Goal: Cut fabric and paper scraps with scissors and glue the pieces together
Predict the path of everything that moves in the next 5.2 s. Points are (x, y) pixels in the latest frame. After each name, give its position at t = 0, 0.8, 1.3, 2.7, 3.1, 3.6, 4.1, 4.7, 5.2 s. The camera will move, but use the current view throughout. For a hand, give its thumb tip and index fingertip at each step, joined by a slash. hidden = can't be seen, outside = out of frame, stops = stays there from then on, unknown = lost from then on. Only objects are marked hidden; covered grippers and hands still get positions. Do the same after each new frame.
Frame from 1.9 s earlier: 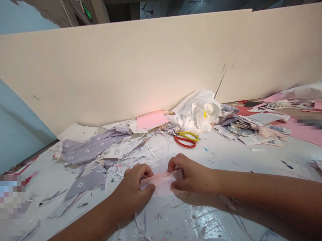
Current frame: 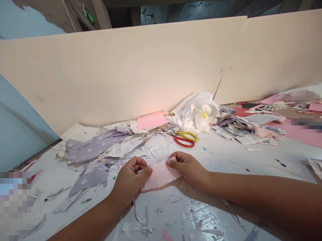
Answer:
pink paper piece with white fabric backing: (160, 175) (159, 165) (159, 165) (157, 166) (157, 166) (157, 166) (157, 165) (158, 170) (159, 168)
left hand: (151, 166)/(145, 166) (147, 165)/(141, 159) (147, 166)/(140, 159) (145, 163)/(139, 160) (145, 163)/(138, 160) (146, 164)/(138, 160) (145, 164)/(138, 160) (145, 163)/(139, 160) (147, 165)/(140, 158)
right hand: (166, 160)/(170, 163) (171, 154)/(174, 157) (171, 155)/(175, 157) (171, 159)/(174, 154) (172, 159)/(176, 153) (171, 160)/(175, 152) (173, 160)/(176, 151) (170, 159)/(173, 153) (171, 157)/(175, 152)

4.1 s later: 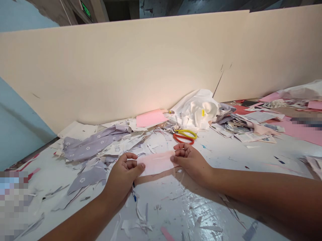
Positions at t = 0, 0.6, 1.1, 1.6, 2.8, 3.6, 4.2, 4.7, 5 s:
pink paper piece with white fabric backing: (156, 163) (157, 168) (158, 166) (156, 165) (140, 144) (141, 153) (145, 133) (150, 128) (151, 124)
left hand: (144, 162)/(137, 158) (144, 161)/(138, 158) (146, 163)/(139, 156) (145, 162)/(137, 155) (131, 149)/(122, 146) (124, 139)/(132, 144) (138, 130)/(130, 130) (148, 121)/(136, 118) (148, 118)/(136, 114)
right hand: (172, 157)/(176, 149) (169, 157)/(172, 151) (170, 155)/(174, 150) (169, 157)/(172, 149) (167, 165)/(170, 159) (155, 161)/(159, 159) (157, 126)/(162, 128) (161, 118)/(163, 120) (162, 115)/(164, 116)

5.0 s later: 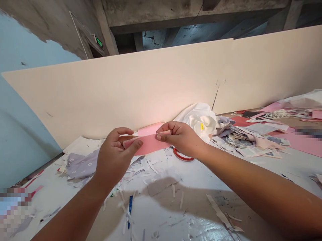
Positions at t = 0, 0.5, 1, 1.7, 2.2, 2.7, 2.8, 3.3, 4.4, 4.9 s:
pink paper piece with white fabric backing: (147, 145) (146, 146) (149, 142) (149, 139) (150, 138) (149, 137) (150, 137) (150, 138) (154, 161) (154, 163)
left hand: (144, 139)/(133, 135) (144, 141)/(132, 136) (143, 140)/(133, 133) (142, 140)/(132, 133) (140, 139)/(131, 132) (138, 139)/(132, 132) (139, 139)/(132, 132) (140, 141)/(132, 134) (149, 162)/(146, 156) (149, 165)/(147, 157)
right hand: (156, 136)/(159, 136) (157, 137)/(157, 128) (159, 133)/(159, 123) (162, 132)/(160, 127) (162, 129)/(162, 130) (163, 132)/(161, 129) (164, 133)/(163, 130) (164, 133)/(163, 130) (185, 154)/(184, 150) (187, 156)/(189, 152)

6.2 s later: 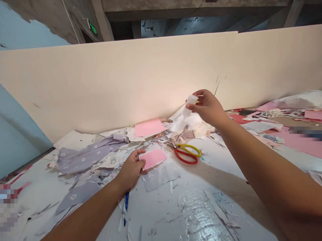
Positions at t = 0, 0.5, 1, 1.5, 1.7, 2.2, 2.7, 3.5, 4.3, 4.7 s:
pink paper piece with white fabric backing: (152, 159) (153, 160) (153, 160) (151, 162) (152, 161) (154, 163) (153, 153) stops
small glue bottle with yellow label: (191, 104) (205, 100) (153, 135) (146, 145) (150, 140) (165, 137) (168, 135) (166, 136) (164, 136) (163, 139)
left hand: (146, 163)/(145, 152) (146, 163)/(146, 153) (147, 166)/(146, 152) (143, 167)/(147, 153) (149, 162)/(147, 153) (150, 164)/(149, 152) (147, 157)/(141, 147) (146, 153)/(140, 147) (145, 153)/(141, 149) (145, 155)/(142, 151)
right hand: (188, 107)/(193, 98) (203, 100)/(208, 93) (153, 132)/(153, 126) (145, 145)/(146, 142) (148, 138)/(149, 135) (161, 145)/(163, 141) (164, 146)/(168, 141) (164, 145)/(167, 140) (163, 145)/(167, 139) (161, 146)/(165, 141)

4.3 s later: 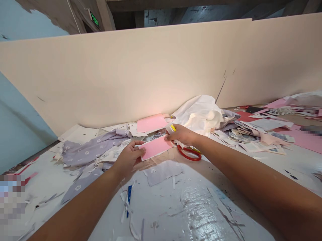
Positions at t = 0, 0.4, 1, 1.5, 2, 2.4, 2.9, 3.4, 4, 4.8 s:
pink paper piece with white fabric backing: (155, 147) (154, 147) (154, 148) (154, 148) (153, 147) (157, 152) (158, 157) stops
small glue bottle with yellow label: (171, 129) (170, 132) (169, 133) (170, 133) (170, 131) (165, 131) (159, 138) (159, 137) (160, 135) (159, 139)
left hand: (148, 147)/(144, 144) (148, 150)/(144, 146) (148, 151)/(146, 147) (148, 151)/(147, 147) (147, 152)/(146, 147) (151, 159)/(152, 151) (155, 163)/(159, 154) (156, 165)/(159, 155) (156, 166)/(159, 157) (152, 166)/(156, 158)
right hand: (166, 140)/(171, 135) (165, 142)/(169, 136) (164, 143)/(167, 136) (165, 142)/(167, 136) (165, 136)/(168, 133) (158, 130)/(166, 135) (148, 140)/(158, 140) (149, 137)/(159, 140) (150, 136)/(159, 139) (149, 139)/(158, 143)

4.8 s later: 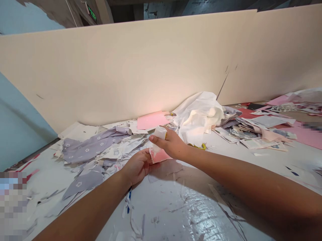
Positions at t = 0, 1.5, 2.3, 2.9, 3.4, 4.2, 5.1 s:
small glue bottle with yellow label: (159, 136) (163, 135) (164, 136) (166, 136) (167, 134) (166, 132) (160, 133)
left hand: (153, 163)/(156, 155) (154, 155)/(158, 151) (149, 156)/(152, 152) (149, 157)/(149, 153) (147, 157)/(150, 151) (148, 157)/(151, 150) (149, 151)/(154, 151)
right hand: (150, 136)/(158, 140) (154, 136)/(165, 140) (157, 137)/(165, 140) (159, 138)/(167, 140) (160, 136)/(170, 139) (159, 133)/(164, 134) (152, 134)/(158, 136)

